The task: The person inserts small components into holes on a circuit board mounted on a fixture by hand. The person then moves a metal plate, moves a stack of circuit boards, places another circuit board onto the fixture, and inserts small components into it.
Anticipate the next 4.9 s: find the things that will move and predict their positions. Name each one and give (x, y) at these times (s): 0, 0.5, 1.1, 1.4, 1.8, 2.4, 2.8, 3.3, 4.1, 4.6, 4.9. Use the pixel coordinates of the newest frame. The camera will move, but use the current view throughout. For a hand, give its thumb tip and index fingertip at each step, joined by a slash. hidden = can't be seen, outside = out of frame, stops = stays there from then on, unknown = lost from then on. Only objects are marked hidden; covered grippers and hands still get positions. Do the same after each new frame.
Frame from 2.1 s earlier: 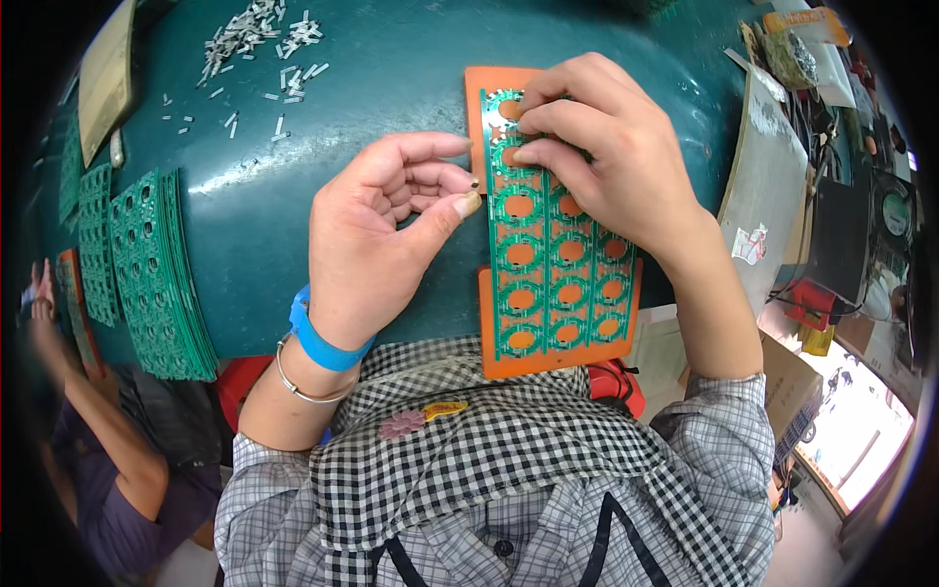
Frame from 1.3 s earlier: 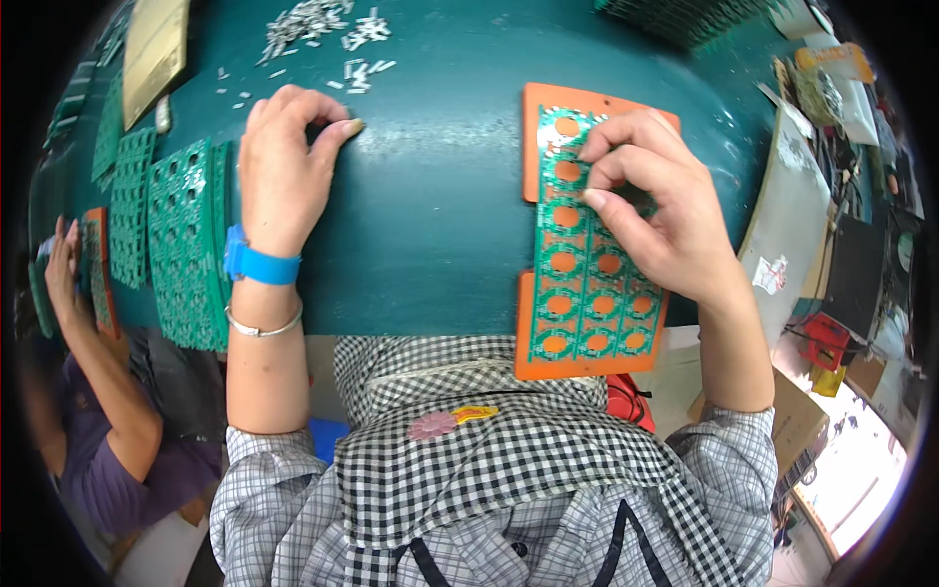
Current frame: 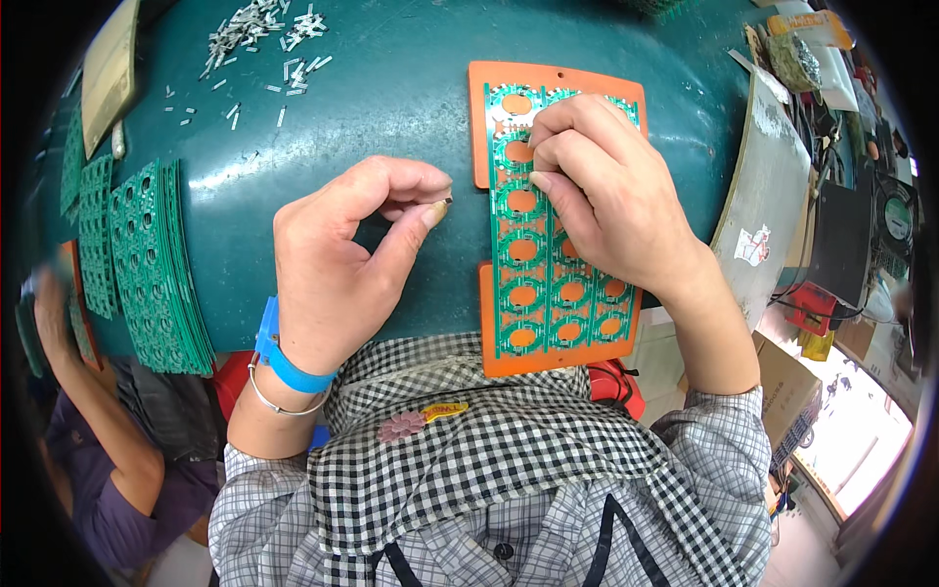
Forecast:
small white component: (449, 200) (476, 212) (562, 224) (534, 232) (533, 232) hidden hidden hidden hidden hidden hidden
small white component: hidden hidden hidden (266, 143) (302, 153) (370, 173) (450, 214) (549, 262) (534, 274) stops
left hand: (432, 204)/(437, 181) (458, 217)/(459, 169) (251, 153)/(240, 147) (266, 155)/(256, 150) (324, 162)/(313, 143) (357, 180)/(355, 156) (427, 217)/(428, 168) (279, 110)/(267, 108) (356, 153)/(348, 128) (371, 165)/(363, 140) (374, 170)/(366, 145)
right hand: (547, 177)/(547, 162) (542, 192)/(551, 166) (581, 218)/(591, 208) (555, 230)/(564, 222) (553, 229)/(564, 217) (544, 221)/(548, 213) (537, 238)/(542, 215) (571, 257)/(585, 251) (552, 275)/(564, 271) stops

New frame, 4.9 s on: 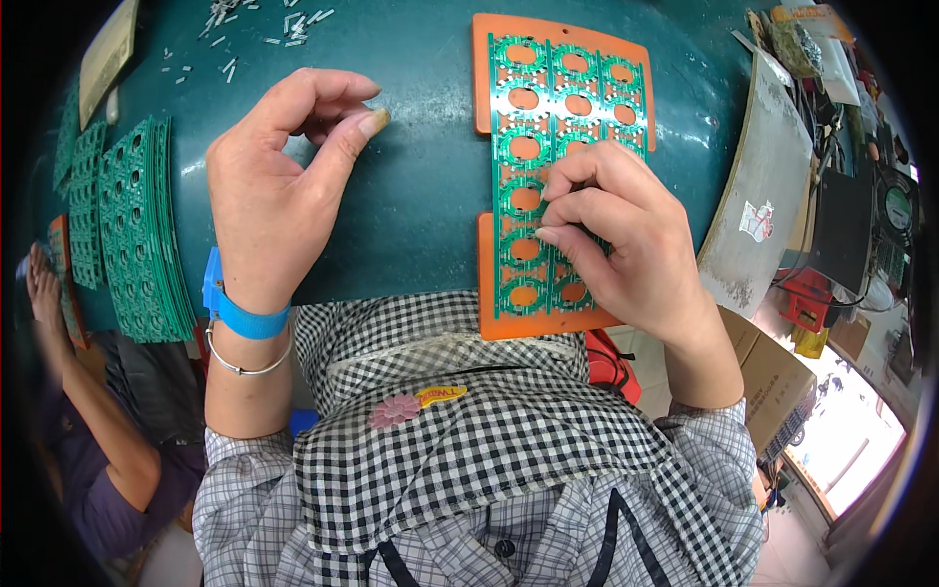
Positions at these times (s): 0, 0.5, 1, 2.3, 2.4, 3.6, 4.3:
small white component: hidden (424, 142) (545, 215) (534, 279) (534, 279) hidden hidden
small white component: hidden hidden hidden hidden hidden (419, 119) (596, 114)
left hand: (373, 115)/(366, 89) (405, 152)/(412, 111) (452, 173)/(460, 138) (347, 88)/(346, 56) (348, 88)/(346, 55) (389, 119)/(414, 74) (306, 55)/(302, 26)
right hand: (553, 235)/(568, 223) (547, 240)/(551, 227) (567, 216)/(581, 210) (562, 275)/(571, 276) (562, 275)/(571, 276) (547, 286)/(546, 268) (623, 112)/(636, 107)

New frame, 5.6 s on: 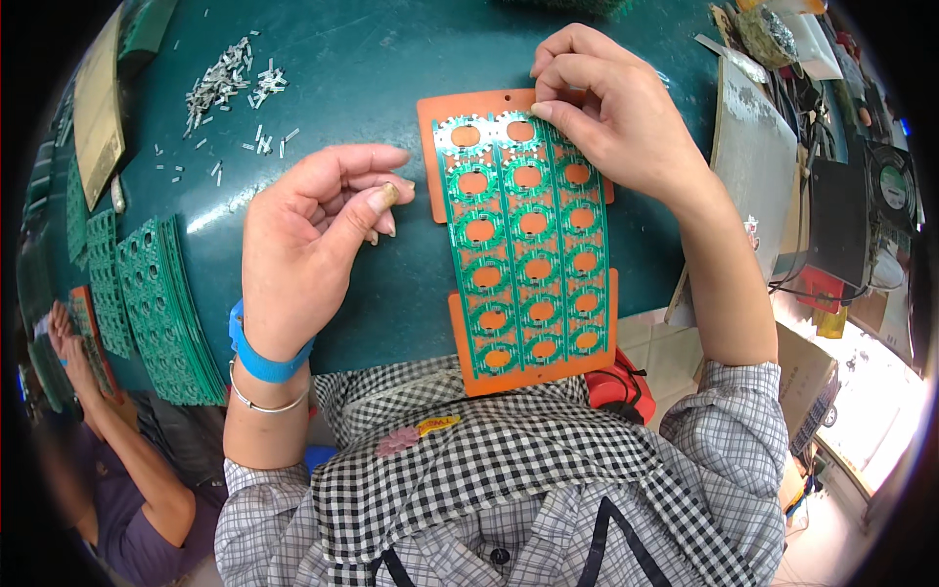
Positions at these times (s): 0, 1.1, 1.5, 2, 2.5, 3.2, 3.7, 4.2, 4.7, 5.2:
small white component: (412, 183) (466, 223) (510, 164) (536, 149) hidden hidden hidden hidden hidden hidden
small white component: hidden hidden hidden (440, 220) (443, 217) (507, 222) (544, 203) (541, 194) (533, 190) hidden
small white component: hidden hidden hidden hidden hidden hidden hidden hidden (436, 215) (462, 235)
left hand: (387, 186)/(400, 163) (446, 231)/(447, 154) (454, 230)/(461, 165) (422, 231)/(430, 214) (428, 222)/(426, 212) (452, 236)/(462, 222) (301, 130)/(289, 127) (357, 183)/(379, 161) (396, 210)/(405, 201) (427, 229)/(433, 207)
right hand: (547, 105)/(561, 102) (491, 229)/(483, 204) (526, 165)/(530, 153) (557, 147)/(563, 143) (545, 141)/(545, 131) (527, 224)/(535, 209) (568, 197)/(575, 193) (564, 189)/(570, 185) (553, 188)/(556, 182) (544, 203)/(543, 183)

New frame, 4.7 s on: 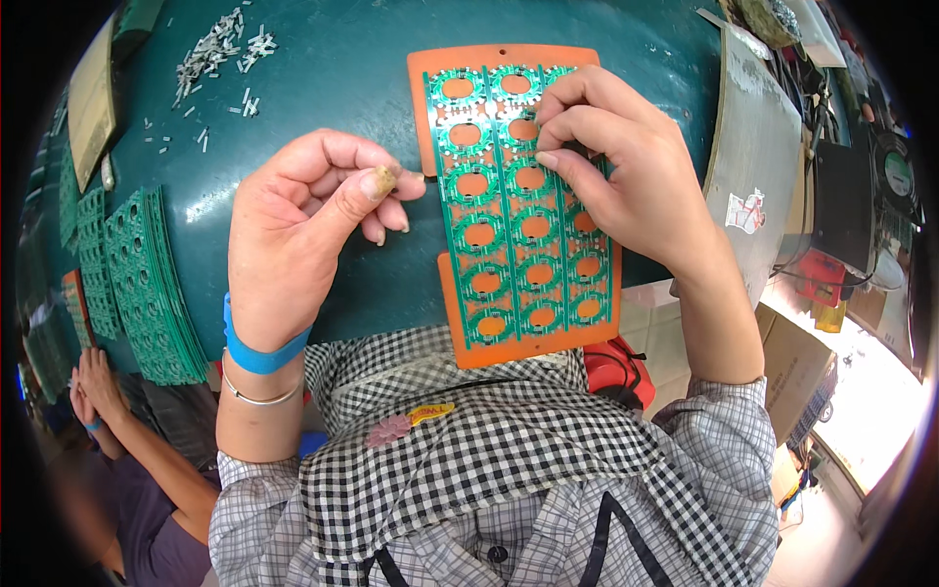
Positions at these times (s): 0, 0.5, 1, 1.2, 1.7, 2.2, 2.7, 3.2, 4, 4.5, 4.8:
small white component: (428, 176) (456, 197) (484, 220) (489, 242) (546, 206) (538, 202) hidden hidden hidden hidden hidden
small white component: hidden hidden hidden hidden hidden hidden (444, 224) (491, 250) (553, 252) (548, 250) (545, 248)
left hand: (385, 170)/(395, 163) (417, 189)/(425, 168) (462, 213)/(476, 181) (473, 221)/(486, 189) (414, 203)/(427, 176) (412, 206)/(422, 181) (437, 228)/(442, 183) (472, 248)/(491, 188) (261, 103)/(248, 106) (292, 136)/(301, 115) (343, 182)/(354, 154)
right hand: (554, 155)/(557, 147) (544, 170)/(544, 148) (529, 234)/(535, 218) (523, 244)/(522, 230) (566, 206)/(576, 197) (561, 201)/(568, 191) (551, 203)/(558, 198) (525, 243)/(524, 244) (579, 244)/(589, 239) unknown

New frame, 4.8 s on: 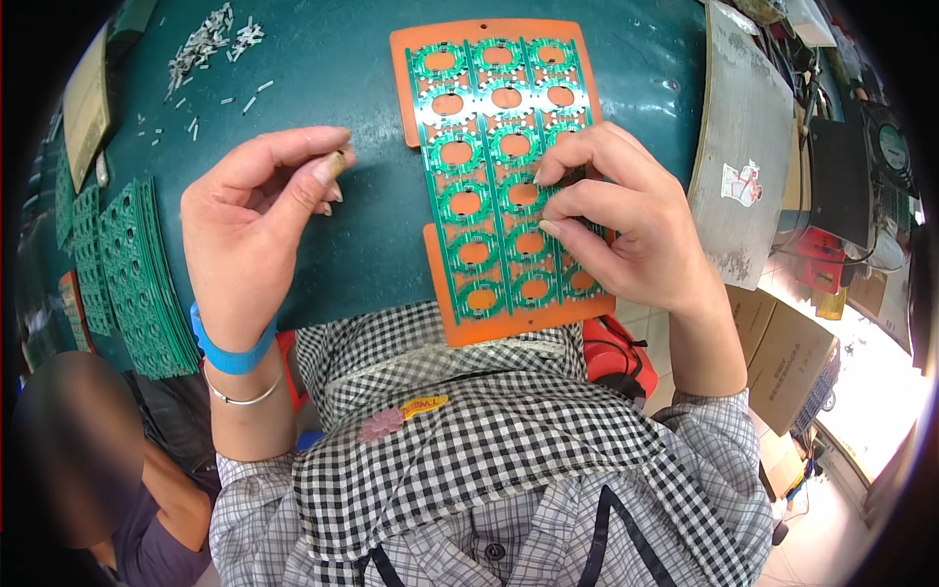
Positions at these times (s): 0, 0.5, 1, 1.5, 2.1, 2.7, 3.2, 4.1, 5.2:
small white component: hidden (430, 207) (485, 243) (545, 277) (538, 272) (536, 268) (539, 268) hidden hidden
small white component: hidden hidden hidden hidden hidden hidden hidden (502, 216) (569, 60)
left hand: (329, 160)/(340, 133) (412, 217)/(415, 166) (459, 248)/(470, 180) (431, 248)/(434, 198) (414, 230)/(409, 186) (416, 229)/(411, 185) (414, 229)/(409, 186) (472, 225)/(470, 182) (262, 108)/(251, 108)
right hand: (561, 220)/(574, 216) (553, 221)/(563, 215) (518, 257)/(513, 225) (565, 273)/(575, 265) (557, 268)/(569, 259) (552, 267)/(565, 256) (555, 264)/(571, 257) (506, 261)/(527, 234) (582, 56)/(589, 51)

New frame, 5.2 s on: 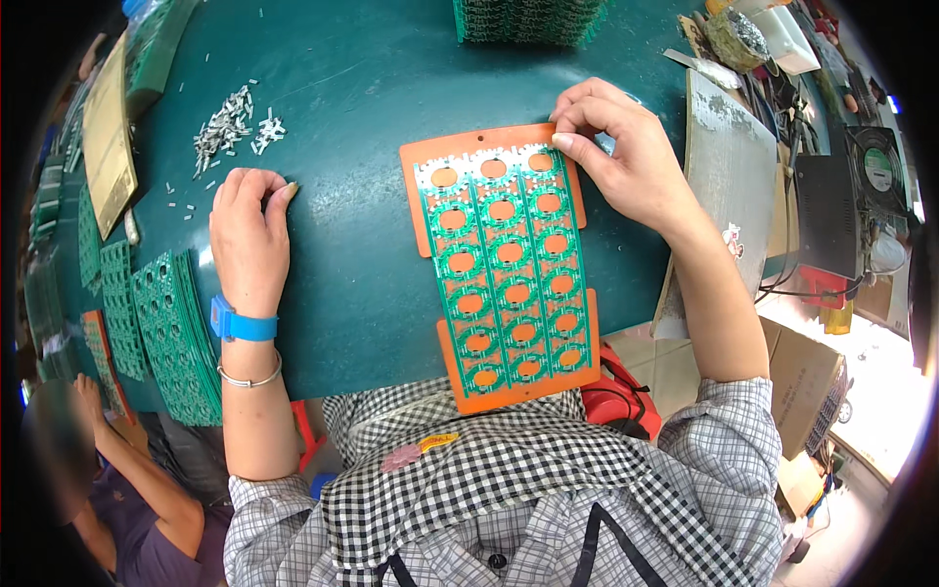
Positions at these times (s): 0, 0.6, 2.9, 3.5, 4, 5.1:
small white component: hidden hidden (397, 222) (386, 222) (451, 238) (553, 177)
left hand: (284, 188)/(274, 189) (274, 182)/(271, 186) (370, 222)/(377, 213) (367, 220)/(367, 201) (426, 249)/(431, 218) (269, 195)/(263, 191)
right hand: (562, 137)/(568, 132) (562, 139)/(569, 136) (557, 134)/(561, 127) (548, 139)/(553, 129) (475, 260)/(468, 238) (571, 175)/(582, 171)

